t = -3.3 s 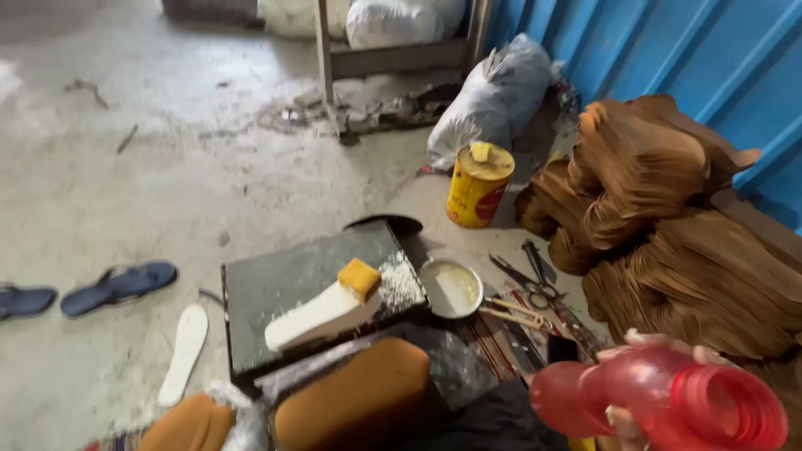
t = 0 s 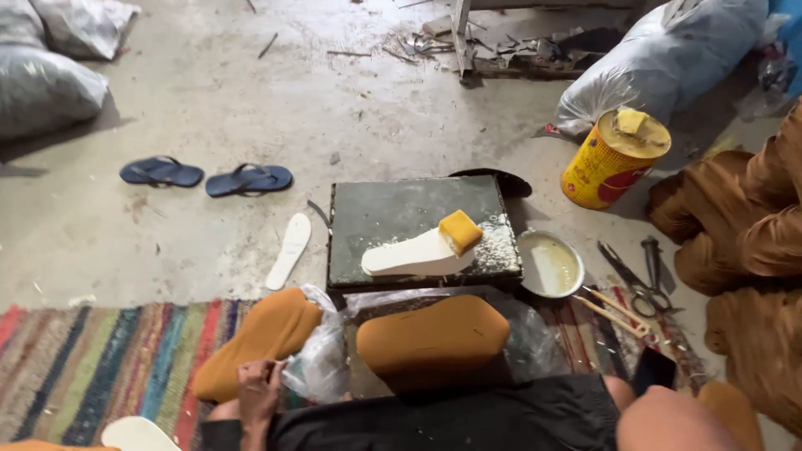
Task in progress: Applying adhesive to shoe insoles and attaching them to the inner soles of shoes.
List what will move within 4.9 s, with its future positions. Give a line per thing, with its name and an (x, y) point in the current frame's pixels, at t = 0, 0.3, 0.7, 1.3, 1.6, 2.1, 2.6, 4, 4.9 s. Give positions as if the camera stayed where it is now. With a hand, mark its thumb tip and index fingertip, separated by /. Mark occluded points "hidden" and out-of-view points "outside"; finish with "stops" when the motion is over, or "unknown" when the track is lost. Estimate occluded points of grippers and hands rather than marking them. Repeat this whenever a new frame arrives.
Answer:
yellow glue sponge: (460, 232) (460, 232) (460, 232) (460, 232) (460, 232) (462, 214) (564, 303) (549, 246) (522, 233)
left hand: (285, 363)/(278, 365) (283, 365)/(274, 367) (214, 384)/(221, 401) (237, 387)/(204, 387) (249, 347)/(235, 343) (369, 277)/(361, 261) (432, 269)/(428, 200) (284, 383)/(274, 374) (304, 304)/(297, 293)

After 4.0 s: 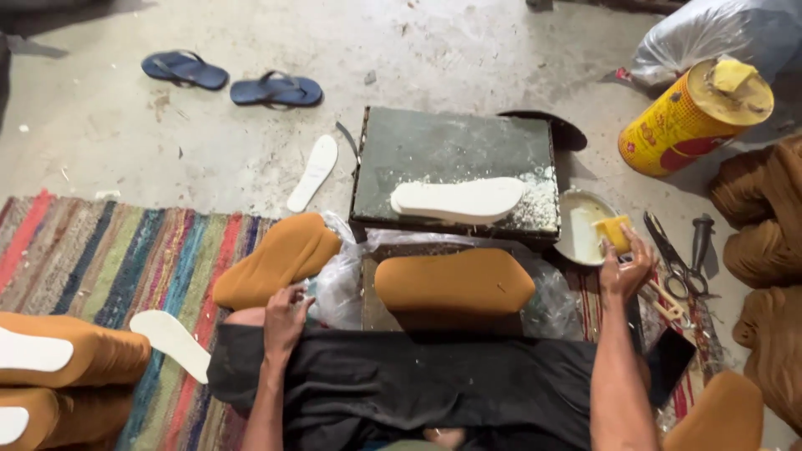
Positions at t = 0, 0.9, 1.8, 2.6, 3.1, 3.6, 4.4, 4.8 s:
yellow glue sponge: (613, 234) (591, 214) (521, 178) (482, 216) (543, 186) (506, 200) stops
white insole: (459, 198) (459, 198) (459, 198) (459, 198) (458, 187) (416, 245) (455, 283) (456, 294)
left hand: (312, 299)/(303, 289) (351, 232)/(346, 220) (409, 218)/(407, 214) (417, 212)/(430, 189) (396, 198)/(402, 194) (335, 262)/(336, 245) (391, 286)/(379, 264) (394, 292)/(381, 273)
right hand: (605, 242)/(623, 225) (597, 220)/(611, 202) (515, 199)/(509, 177) (453, 229)/(452, 204) (530, 200)/(547, 179) (498, 242)/(500, 217) (509, 295)/(524, 281) (507, 301)/(516, 292)

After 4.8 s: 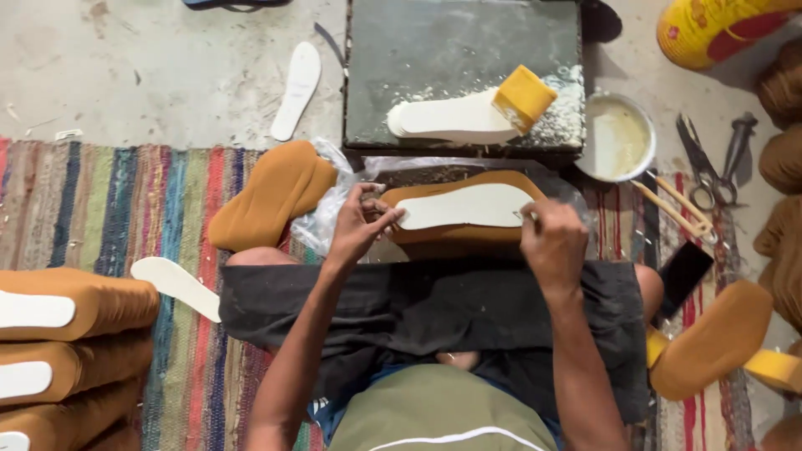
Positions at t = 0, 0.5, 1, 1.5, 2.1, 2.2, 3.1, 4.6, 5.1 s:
tan fabric sole piece: (264, 195) (264, 195) (264, 195) (264, 195) (269, 189) (266, 192) (283, 197) (465, 200) (469, 191)
left hand: (395, 210)/(378, 188) (399, 207)/(384, 184) (412, 219)/(409, 189) (256, 174)/(231, 170) (265, 181)/(256, 184) (266, 182)/(254, 178) (274, 202)/(280, 184) (384, 206)/(377, 192) (394, 140)/(387, 115)
right hand: (522, 214)/(534, 204) (487, 231)/(482, 206) (489, 236)/(484, 208) (549, 249)/(551, 245) (542, 264)/(545, 260) (539, 265)/(542, 261) (488, 287)/(498, 263) (521, 203)/(536, 187) (561, 144)/(584, 138)

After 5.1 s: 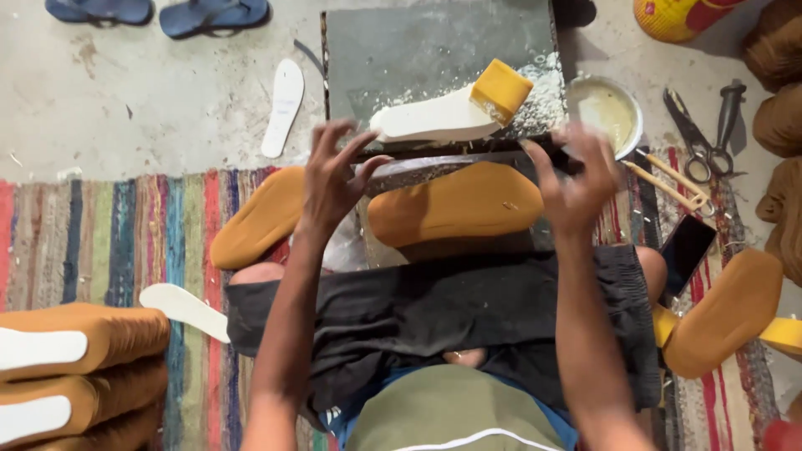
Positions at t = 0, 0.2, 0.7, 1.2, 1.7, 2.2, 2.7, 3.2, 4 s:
yellow glue sponge: (500, 90) (495, 76) (595, 122) (610, 108) (429, 99) (505, 66) (348, 147) (480, 117) (489, 95)
white insole: (435, 118) (435, 118) (435, 118) (435, 118) (435, 118) (435, 118) (435, 118) (435, 118) (397, 223)
left hand: (373, 159)/(362, 135) (392, 140)/(380, 120) (387, 144)/(382, 130) (377, 148)/(381, 133) (368, 142)/(390, 130) (397, 145)/(389, 143) (477, 89)/(525, 51) (383, 137)/(383, 129) (320, 250)/(314, 239)
right hand: (534, 147)/(555, 139) (510, 97)/(527, 68) (601, 133)/(608, 107) (602, 127)/(609, 100) (444, 112)/(443, 91) (503, 97)/(498, 71) (383, 182)/(379, 160) (478, 145)/(474, 120) (475, 222)/(479, 201)

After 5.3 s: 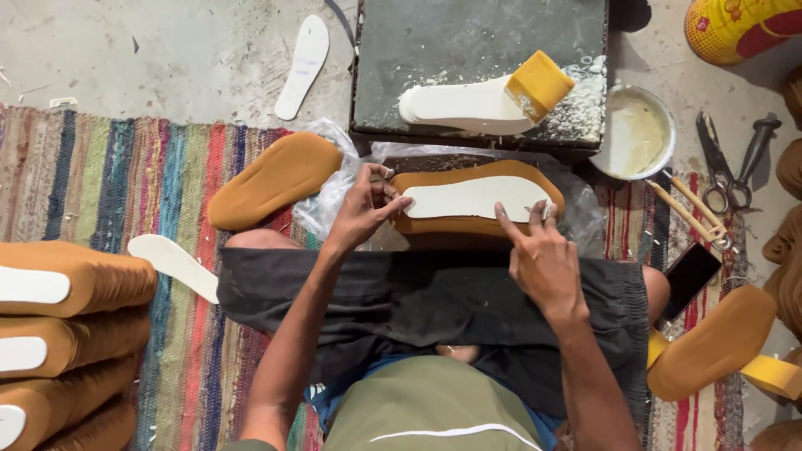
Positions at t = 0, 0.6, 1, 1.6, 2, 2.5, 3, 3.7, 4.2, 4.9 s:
yellow glue sponge: (539, 84) (539, 84) (539, 84) (539, 84) (539, 84) (539, 84) (539, 84) (544, 58) (654, 127) (465, 71)
tan fabric sole piece: (276, 179) (276, 179) (276, 179) (274, 168) (317, 187) (512, 215) (509, 192) (505, 184) stops
left hand: (408, 200)/(390, 178) (383, 191)/(379, 167) (287, 159)/(275, 148) (275, 162)/(254, 147) (316, 204)/(326, 189) (408, 232)/(410, 211) (405, 186)/(402, 168) (419, 115)/(419, 83) (422, 114)/(420, 94) (412, 108)/(427, 97)
right hand: (521, 241)/(501, 202) (519, 237)/(505, 200) (554, 262)/(558, 255) (496, 267)/(497, 256) (479, 272)/(512, 238) (538, 225)/(543, 215) (541, 202)/(546, 193) (556, 85)/(599, 66) (655, 137)/(680, 134) (497, 103)/(502, 67)

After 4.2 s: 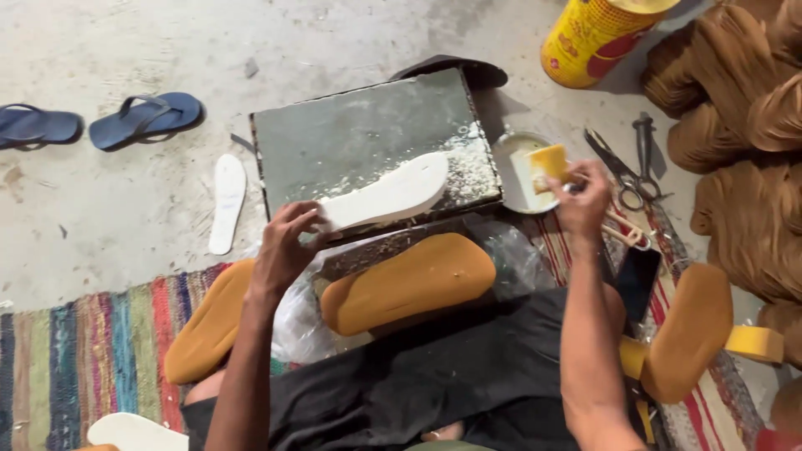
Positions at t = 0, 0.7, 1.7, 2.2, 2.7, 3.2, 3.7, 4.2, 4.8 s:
yellow glue sponge: (548, 168) (359, 186) (323, 206) (360, 215) (440, 157) (423, 174) stops
white insole: (385, 197) (385, 197) (385, 197) (385, 197) (344, 197) (348, 297) (409, 270) stops
left hand: (333, 235)/(326, 219) (321, 234)/(332, 221) (419, 172)/(459, 142) (329, 244)/(332, 224) (274, 236)/(274, 226) (269, 342)/(261, 328) (339, 294)/(315, 273) (346, 302)/(323, 285) (346, 298)/(326, 282)
right hand: (549, 179)/(568, 171) (394, 207)/(383, 180) (342, 246)/(336, 220) (384, 233)/(359, 212) (444, 183)/(452, 154) (430, 264)/(425, 245) (474, 256)/(487, 235) (467, 267)/(478, 254) (458, 300)/(421, 277)

